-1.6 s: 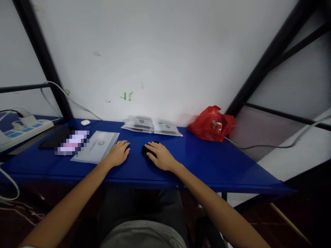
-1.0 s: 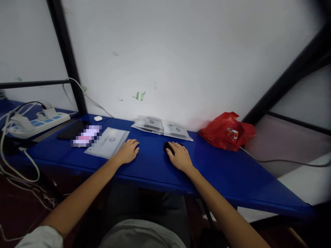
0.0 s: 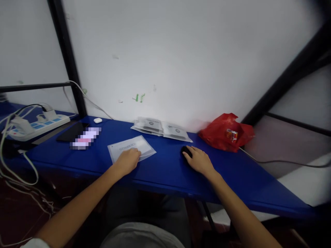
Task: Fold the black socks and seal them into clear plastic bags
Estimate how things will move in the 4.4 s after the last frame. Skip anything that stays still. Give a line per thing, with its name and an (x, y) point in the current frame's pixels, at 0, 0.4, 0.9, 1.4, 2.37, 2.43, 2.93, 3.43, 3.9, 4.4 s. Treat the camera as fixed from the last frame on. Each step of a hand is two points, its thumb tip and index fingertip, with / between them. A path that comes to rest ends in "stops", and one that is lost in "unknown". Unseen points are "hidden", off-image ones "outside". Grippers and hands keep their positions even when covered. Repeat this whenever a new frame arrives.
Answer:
frosted plastic zip bag: (132, 148) (153, 150) (156, 151) (156, 149) (156, 148) (156, 148) (157, 147) (159, 144) (164, 147) (165, 153)
black socks: (187, 152) (196, 159) (196, 159) (196, 159) (192, 156) (192, 156) (189, 156) (165, 155) (161, 158) (161, 162)
left hand: (138, 156)/(138, 160) (153, 154)/(154, 158) (144, 153)/(145, 155) (140, 154)/(146, 150) (143, 152)/(146, 150) (144, 152)/(146, 151) (143, 148)/(144, 150) (148, 147)/(148, 150) (157, 151)/(159, 154) (158, 158)/(159, 158)
right hand: (184, 152)/(186, 146) (164, 169)/(157, 162) (163, 164)/(155, 156) (158, 161)/(154, 154) (198, 166)/(188, 149) (199, 166)/(189, 149) (199, 164)/(187, 152) (176, 168)/(162, 152) (169, 163)/(159, 153) (158, 158)/(154, 151)

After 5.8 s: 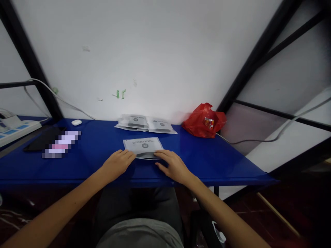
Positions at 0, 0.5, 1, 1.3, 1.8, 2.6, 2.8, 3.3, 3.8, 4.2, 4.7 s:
left hand: (129, 158)/(133, 158) (139, 153)/(140, 149) (141, 150)/(144, 152) (136, 149)/(136, 147) (130, 146)/(130, 146) (138, 148)/(141, 151) (137, 149)/(140, 152) (124, 145)/(125, 143) (133, 150)/(136, 153) (127, 144)/(129, 146) (120, 150)/(118, 144)
right hand: (158, 163)/(153, 155) (157, 152)/(153, 153) (149, 153)/(145, 151) (154, 148)/(151, 149) (161, 147)/(158, 148) (144, 150)/(141, 150) (144, 152)/(140, 152) (155, 150)/(152, 150) (149, 153)/(147, 154) (160, 147)/(157, 148) (164, 152)/(164, 145)

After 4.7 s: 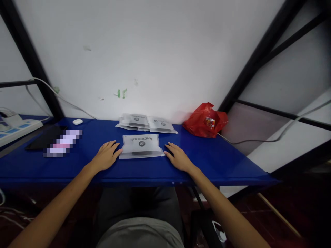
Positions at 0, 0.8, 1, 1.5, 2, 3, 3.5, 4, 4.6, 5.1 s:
frosted plastic zip bag: (141, 146) (144, 146) (141, 146) (114, 149) (102, 147) (103, 129) (104, 127) stops
left hand: (121, 149)/(119, 143) (146, 147)/(152, 142) (146, 149)/(149, 145) (124, 142)/(120, 141) (115, 149)/(114, 139) (114, 125)/(112, 123) (115, 123)/(115, 122) (134, 132)/(134, 128) (135, 142)/(135, 138) (135, 143)/(135, 137)
right hand: (165, 151)/(165, 145) (165, 152)/(165, 146) (165, 152)/(165, 146) (166, 152)/(165, 146) (166, 152)/(165, 146) (166, 153)/(165, 146) (167, 153)/(166, 146) (160, 146)/(160, 139) (160, 140)/(159, 134) (162, 139)/(160, 138)

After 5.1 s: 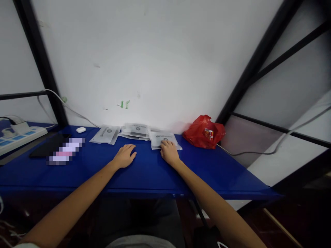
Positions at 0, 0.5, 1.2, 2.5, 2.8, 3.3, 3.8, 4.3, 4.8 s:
frosted plastic zip bag: (165, 140) (154, 153) (142, 150) (133, 151) (133, 151) (125, 148) (135, 152) (139, 153) (144, 152)
left hand: (136, 152)/(136, 146) (138, 159)/(138, 162) (129, 156)/(132, 159) (149, 163)/(149, 161) (150, 162)/(150, 162) (127, 154)/(128, 154) (144, 161)/(144, 160) (142, 160)/(140, 161) (129, 164)/(127, 166)
right hand: (162, 149)/(160, 148) (150, 162)/(148, 161) (157, 158)/(154, 158) (154, 160)/(150, 161) (153, 161)/(149, 162) (161, 157)/(159, 157) (150, 160)/(146, 160) (153, 161)/(149, 164) (163, 153)/(161, 156)

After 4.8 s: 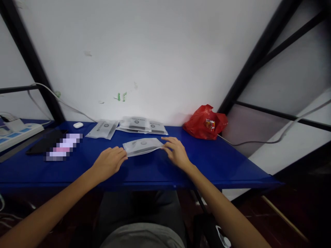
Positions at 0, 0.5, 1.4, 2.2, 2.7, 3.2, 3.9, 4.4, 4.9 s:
frosted plastic zip bag: (143, 146) (140, 156) (144, 156) (131, 154) (97, 151) (92, 151) stops
black socks: hidden (143, 156) (146, 155) (159, 150) (157, 150) (155, 149) (154, 149) (146, 148) (152, 157)
left hand: (128, 158)/(126, 160) (139, 146)/(140, 143) (135, 144)/(135, 140) (109, 140)/(112, 141) (115, 133)/(113, 129) (136, 142)/(133, 136) (144, 145)/(147, 141) (156, 157)/(151, 151) (138, 136)/(136, 133)
right hand: (163, 146)/(161, 149) (159, 152)/(157, 151) (149, 153)/(146, 150) (165, 151)/(162, 147) (162, 150)/(163, 146) (169, 144)/(170, 139) (170, 147)/(171, 143) stops

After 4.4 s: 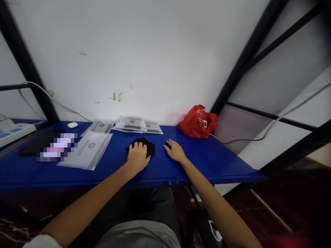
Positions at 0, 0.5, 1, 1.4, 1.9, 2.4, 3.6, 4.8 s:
black socks: (142, 147) (147, 155) (140, 154) (144, 150) (145, 149) (146, 134) (143, 145) (142, 150)
left hand: (151, 155)/(146, 149) (133, 135)/(132, 132) (131, 151)/(130, 150) (119, 142)/(119, 136) (126, 147)/(126, 143) (125, 130)/(126, 130) (128, 145)/(127, 145) (130, 143)/(126, 137)
right hand: (164, 146)/(165, 141) (164, 146)/(165, 141) (149, 155)/(148, 152) (167, 149)/(163, 147) (161, 146)/(162, 145) (167, 135)/(165, 134) (157, 149)/(157, 150) (161, 146)/(162, 141)

